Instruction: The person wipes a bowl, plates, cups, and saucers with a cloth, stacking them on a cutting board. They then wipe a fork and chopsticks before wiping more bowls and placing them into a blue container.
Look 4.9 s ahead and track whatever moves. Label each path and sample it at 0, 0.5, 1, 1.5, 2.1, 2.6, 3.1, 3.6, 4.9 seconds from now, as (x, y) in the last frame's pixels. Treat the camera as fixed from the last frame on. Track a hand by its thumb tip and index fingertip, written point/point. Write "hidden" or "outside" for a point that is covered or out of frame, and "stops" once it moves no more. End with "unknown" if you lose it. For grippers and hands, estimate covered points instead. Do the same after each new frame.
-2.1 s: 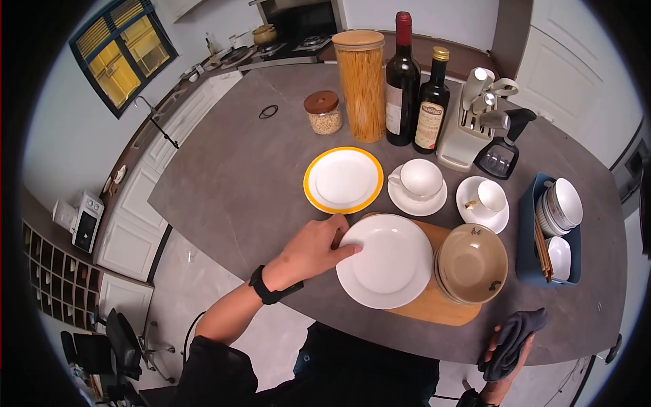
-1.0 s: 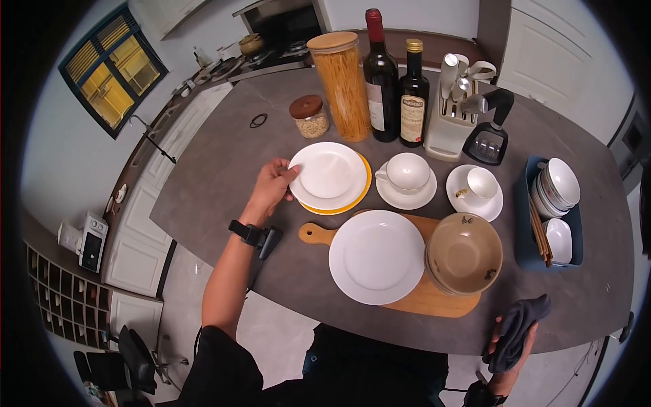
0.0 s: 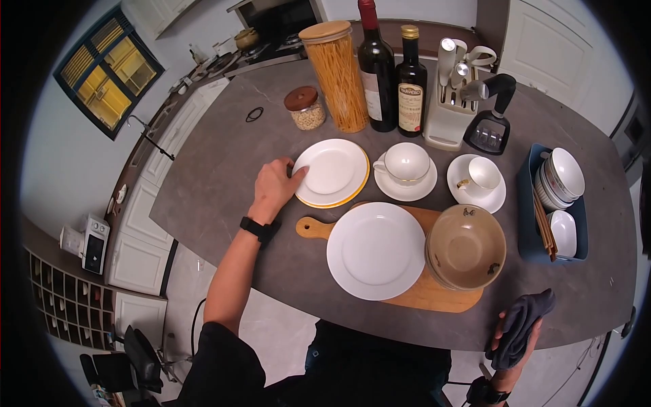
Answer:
white plate: (376, 250) (376, 250) (363, 242) (323, 165) (328, 171) (335, 193) stops
brown ceramic bowl: (467, 246) (467, 246) (467, 246) (467, 246) (467, 246) (467, 246) (467, 245) (381, 176) (324, 181)
brown ceramic bowl: hidden hidden hidden hidden hidden hidden (451, 285) (451, 285) (466, 254)
dark gray cloth: (521, 327) (521, 327) (522, 326) (521, 326) (521, 325) (521, 324) (507, 305) (505, 311) (507, 304)
left hand: (305, 169)/(291, 169) (320, 210)/(308, 213) (325, 229)/(322, 225) (291, 161)/(286, 161) (300, 171)/(289, 171) (326, 171)/(317, 158) (440, 240)/(442, 212) (334, 180)/(341, 152) (432, 238)/(428, 219)
right hand: (543, 319)/(518, 306) (543, 317)/(517, 306) (544, 318)/(518, 306) (545, 318)/(515, 309) (544, 319)/(514, 309) (546, 317)/(515, 307) (517, 306)/(504, 273) (503, 315)/(512, 279) (509, 299)/(509, 291)

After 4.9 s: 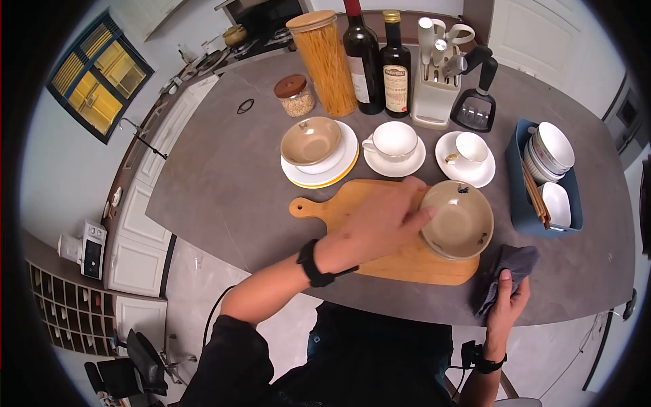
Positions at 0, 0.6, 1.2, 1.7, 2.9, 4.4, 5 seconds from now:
brown ceramic bowl: (457, 219) (356, 130) (308, 136) (308, 155) stops
brown ceramic bowl: hidden (451, 221) (451, 221) (451, 221) (304, 130) stops
wide white teacup: (395, 141) (395, 141) (395, 141) (395, 141) (395, 141) (399, 142) (425, 147)
dark gray cloth: (505, 276) (507, 275) (507, 276) (506, 275) (506, 277) (511, 274) (530, 237)
left hand: (422, 207)/(418, 190) (322, 133)/(324, 121) (284, 140)/(285, 133) (310, 143)/(301, 137) (280, 132)/(283, 127) (393, 162)/(396, 153) (419, 133)/(426, 137)
right hand: (506, 270)/(506, 263) (507, 271)/(506, 265) (507, 270)/(507, 262) (507, 271)/(505, 263) (506, 272)/(504, 265) (522, 271)/(511, 262) (537, 239)/(532, 203)

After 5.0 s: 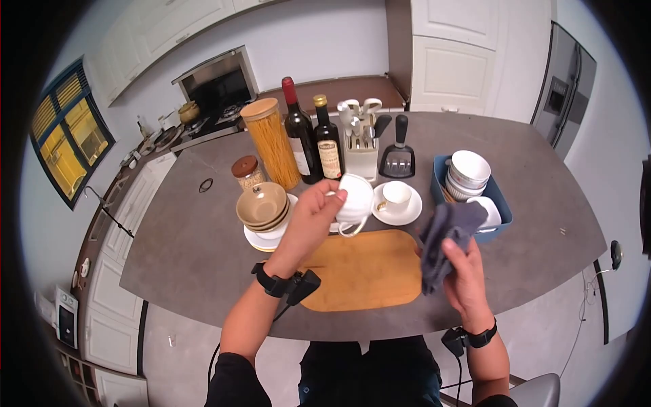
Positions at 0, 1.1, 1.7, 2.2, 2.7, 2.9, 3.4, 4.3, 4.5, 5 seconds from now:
wide white teacup: (353, 199) (351, 208) (341, 148) (334, 148) (339, 151) (324, 142) (320, 146) (381, 243) (388, 248) (389, 253)
dark gray cloth: (448, 239) (362, 170) (358, 192) (361, 191) (363, 198) (356, 194) (351, 197) (410, 160) (396, 163) (404, 162)
left hand: (344, 191)/(351, 192) (351, 208)/(354, 197) (332, 169)/(331, 159) (334, 175)/(330, 155) (333, 183)/(329, 164) (321, 170)/(317, 149) (305, 160)/(311, 143) (374, 273)/(379, 262) (382, 277)/(385, 268) (348, 223)/(339, 221)
right hand: (451, 237)/(444, 216) (353, 161)/(347, 159) (373, 156)/(342, 157) (350, 177)/(345, 175) (349, 183)/(343, 170) (345, 182)/(337, 174) (348, 182)/(341, 169) (409, 143)/(410, 129) (399, 152)/(401, 133) (403, 151)/(405, 128)

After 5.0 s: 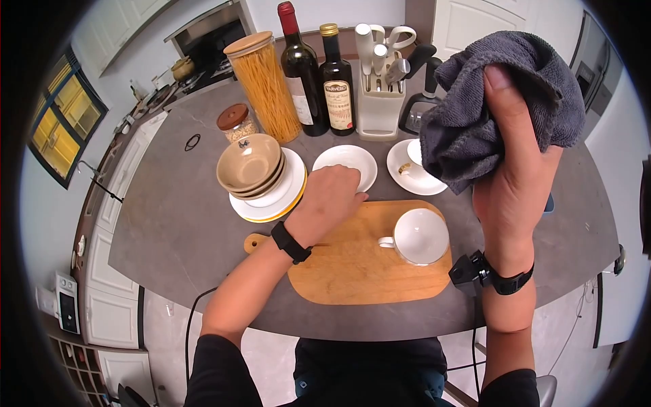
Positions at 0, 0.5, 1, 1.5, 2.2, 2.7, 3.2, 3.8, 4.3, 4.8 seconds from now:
white ridged saucer: (346, 166) (355, 135) (414, 168) (422, 113) (378, 83) (347, 88) (353, 144) (342, 109) (320, 148) (336, 138)
dark gray cloth: (498, 107) (456, 107) (450, 103) (487, 106) (428, 165) (457, 165) (412, 92) (333, 171) (368, 150) (475, 152)
left hand: (361, 189)/(349, 185) (340, 136)/(342, 133) (386, 191)/(400, 165) (387, 166)/(385, 141) (346, 151)/(373, 122) (279, 151)/(312, 66) (268, 114)/(380, 92) (287, 134)/(367, 97) (308, 180)/(341, 109) (304, 101)/(347, 104)
right hand: (505, 83)/(500, 46) (463, 67)/(434, 72) (429, 79)/(422, 78) (491, 69)/(446, 54) (449, 81)/(388, 90) (415, 123)/(395, 153) (393, 112)/(416, 77) (351, 188)/(313, 94) (360, 154)/(388, 100) (475, 198)/(483, 143)

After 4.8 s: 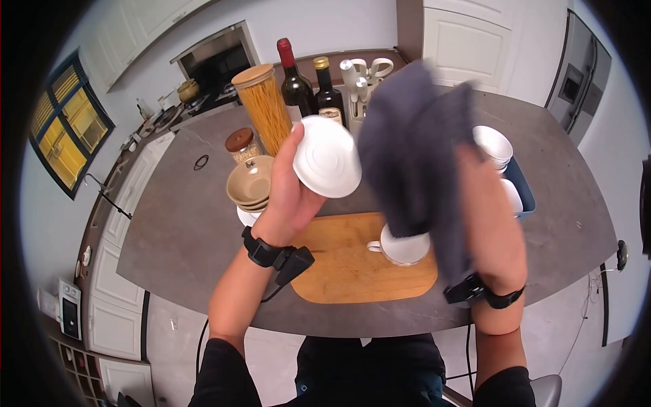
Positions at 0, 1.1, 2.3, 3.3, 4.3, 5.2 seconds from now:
wide white teacup: (405, 246) (405, 246) (382, 221) (334, 181) stops
white ridged saucer: (327, 157) (352, 184) (336, 204) stops
white cup with gold handle: (409, 178) (409, 178) (409, 178) (409, 178) (404, 174) (357, 308)
dark gray cloth: (419, 158) (503, 162) (514, 171) (510, 190) (525, 136) (379, 305)
left hand: (299, 128)/(335, 129) (370, 204)/(350, 161) (355, 225)/(356, 228) (316, 196)/(313, 191) (387, 182)/(384, 170) (368, 332)/(364, 287)
right hand: (423, 192)/(425, 151) (502, 187)/(554, 151) (504, 193)/(547, 152) (502, 225)/(539, 186) (529, 142)/(540, 90) (386, 305)/(390, 278)

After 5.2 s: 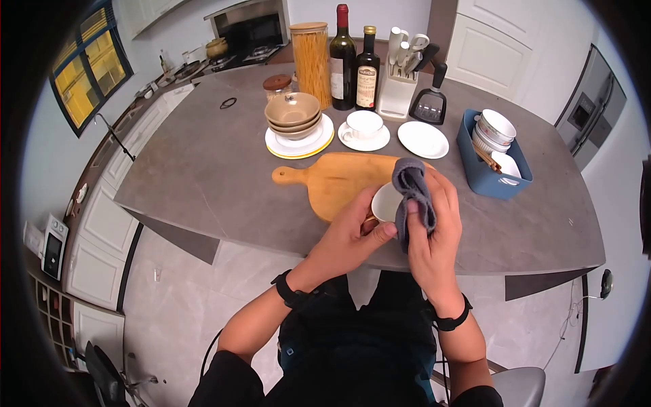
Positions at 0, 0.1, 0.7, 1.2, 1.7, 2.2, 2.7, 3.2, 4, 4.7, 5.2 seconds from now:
white cup with gold handle: (390, 205) (395, 220) (430, 262) (419, 216) (417, 226) (436, 239) (411, 177) (409, 185) (409, 185) hidden hidden
white saucer: (423, 139) (423, 139) (423, 139) (423, 139) (423, 139) (423, 139) (423, 139) (423, 139) (432, 111) (410, 206) (424, 228)
dark gray cloth: (413, 196) (424, 199) (424, 212) (399, 266) (442, 233) (421, 283) (476, 224) (479, 226) (479, 228) (418, 191) (382, 219)
left hand: (399, 228)/(395, 191) (401, 241)/(397, 199) (417, 283)/(423, 270) (399, 221)/(403, 217) (395, 230)/(404, 229) (425, 258)/(426, 249) (409, 191)/(410, 183) (428, 147)/(424, 141) (409, 97)/(406, 94) (381, 217)/(388, 177) (383, 242)/(394, 212)
right hand: (421, 193)/(423, 173) (428, 192)/(414, 185) (441, 217)/(420, 215) (423, 226)/(397, 217) (442, 231)/(444, 204) (439, 230)/(408, 225) (485, 215)/(472, 222) (488, 219)/(474, 225) (487, 220)/(477, 226) (437, 213)/(414, 170) (408, 221)/(377, 190)

